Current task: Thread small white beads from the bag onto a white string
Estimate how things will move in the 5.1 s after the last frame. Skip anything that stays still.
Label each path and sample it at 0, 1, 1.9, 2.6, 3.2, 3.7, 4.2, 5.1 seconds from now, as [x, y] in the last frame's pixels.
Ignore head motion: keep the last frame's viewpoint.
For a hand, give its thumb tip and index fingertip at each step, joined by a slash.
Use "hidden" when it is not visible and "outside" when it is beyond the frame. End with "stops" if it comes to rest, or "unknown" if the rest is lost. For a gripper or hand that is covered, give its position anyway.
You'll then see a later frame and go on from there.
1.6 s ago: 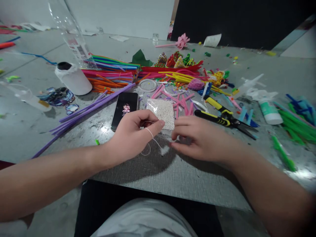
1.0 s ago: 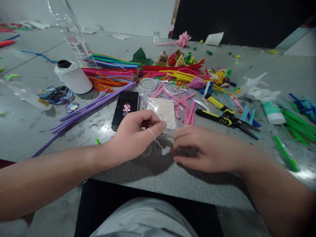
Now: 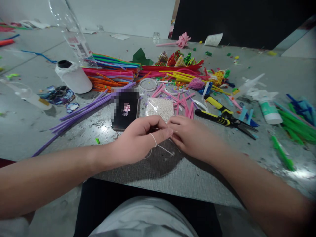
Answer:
white string: [156, 144] [153, 142] [152, 154] [154, 156] [154, 155] [154, 155] [154, 156] [156, 154]
small white bead: hidden [172, 125] [175, 127] [176, 130] [173, 129] stops
left hand: [176, 132]/[165, 139] [169, 123]/[162, 131] [171, 130]/[165, 137] [169, 134]/[167, 140] [167, 132]/[163, 139] [171, 133]/[164, 140] stops
right hand: [170, 134]/[168, 137] [173, 124]/[177, 120] [174, 132]/[181, 123] [172, 136]/[181, 125] [175, 130]/[175, 126] [176, 130]/[173, 127] [175, 133]/[171, 130] [173, 132]/[170, 132]

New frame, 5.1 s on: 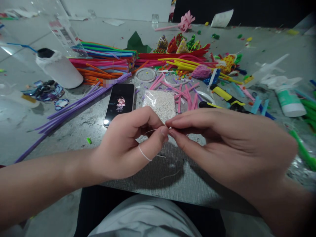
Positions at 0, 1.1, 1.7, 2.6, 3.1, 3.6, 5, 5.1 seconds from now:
white string: [151, 159] [151, 154] [152, 153] [151, 146] [153, 150] [150, 147] [149, 141] [149, 141]
left hand: [170, 132]/[161, 140] [167, 127]/[160, 136] [168, 128]/[161, 136] [170, 121]/[160, 131] [173, 125]/[164, 134] [170, 125]/[162, 132] [169, 122]/[165, 128] [167, 121]/[162, 127]
right hand: [173, 131]/[168, 132] [171, 129]/[173, 121] [171, 127]/[180, 123] [171, 126]/[180, 123] [172, 125]/[184, 129] [172, 128]/[183, 131] [194, 113]/[179, 109] [200, 104]/[190, 108]

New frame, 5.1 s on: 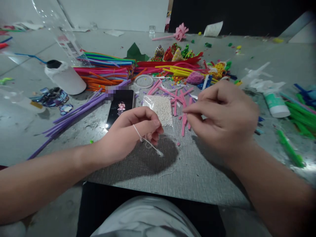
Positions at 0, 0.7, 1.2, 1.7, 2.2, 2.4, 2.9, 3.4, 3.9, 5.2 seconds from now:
white string: [147, 141] [160, 126] [160, 146] [151, 147] [145, 140] [145, 138] [145, 140] [144, 137] stops
left hand: [163, 123]/[158, 128] [159, 125]/[155, 129] [157, 125]/[159, 110] [180, 134]/[174, 143] [172, 124]/[156, 131] [169, 122]/[154, 131] [169, 119]/[155, 129] [168, 117]/[149, 124] [163, 114]/[153, 124] [161, 113]/[155, 122]
right hand: [192, 107]/[183, 112] [262, 76]/[255, 76] [240, 83]/[240, 89] [161, 127]/[168, 136] [179, 118]/[177, 120] [168, 131]/[163, 121] [166, 118]/[169, 127] [167, 113]/[179, 129] [167, 132]/[164, 136] [167, 123]/[167, 124]

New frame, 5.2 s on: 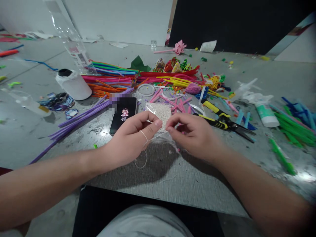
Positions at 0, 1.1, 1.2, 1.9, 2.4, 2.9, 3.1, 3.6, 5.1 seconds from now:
white string: [147, 142] [149, 165] [150, 165] [150, 163] [150, 164] stops
left hand: [164, 121]/[158, 128] [168, 141]/[162, 146] [168, 139]/[162, 145] [167, 137]/[163, 144] [167, 139]/[163, 144] [168, 141]/[162, 145] [167, 141]/[164, 145] [168, 141]/[163, 145] [165, 140]/[162, 144]
right hand: [168, 130]/[168, 131] [172, 135]/[172, 134] [171, 136]/[172, 133] [173, 138]/[175, 131] [173, 140]/[177, 132] [175, 139]/[177, 132] [174, 137]/[175, 128] [174, 137]/[176, 128] [168, 138]/[174, 129]

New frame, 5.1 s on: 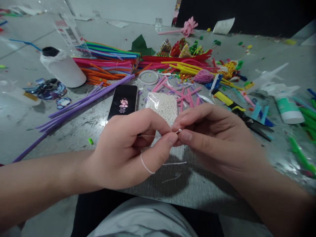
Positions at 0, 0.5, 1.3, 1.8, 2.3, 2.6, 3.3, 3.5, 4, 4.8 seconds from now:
white string: [154, 171] [154, 170] [154, 169] [155, 162] [153, 157] [151, 158] [151, 157] stops
small white bead: [180, 130] [178, 129] [178, 127] [178, 124] [179, 124] [179, 125] [179, 125] [179, 125] stops
left hand: [173, 138]/[168, 143] [172, 137]/[167, 141] [171, 141]/[174, 145] [168, 136]/[170, 135] [173, 132]/[171, 136] [174, 133]/[172, 137] [173, 132]/[168, 138] [174, 133]/[168, 138] [175, 136]/[168, 138] [173, 131]/[168, 136]
right hand: [177, 136]/[186, 124] [175, 133]/[185, 124] [177, 132]/[186, 122] [177, 126]/[187, 119] [177, 126]/[188, 119] [178, 129]/[188, 120] [177, 129]/[187, 121] [177, 128]/[188, 121] [178, 129]/[187, 121] [175, 130]/[183, 120]

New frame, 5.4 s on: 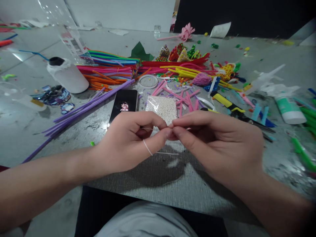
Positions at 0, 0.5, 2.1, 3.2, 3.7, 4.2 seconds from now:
white string: [152, 154] [151, 146] [170, 188] [154, 151] [151, 145] [152, 146]
left hand: [171, 132]/[166, 139] [181, 131]/[168, 138] [175, 169]/[183, 113] [169, 130]/[163, 136] [161, 127]/[156, 134] [161, 127]/[157, 135]
right hand: [174, 129]/[173, 124] [182, 125]/[173, 121] [213, 113]/[222, 94] [181, 120]/[192, 121] [171, 136]/[168, 139] [165, 136]/[164, 138]

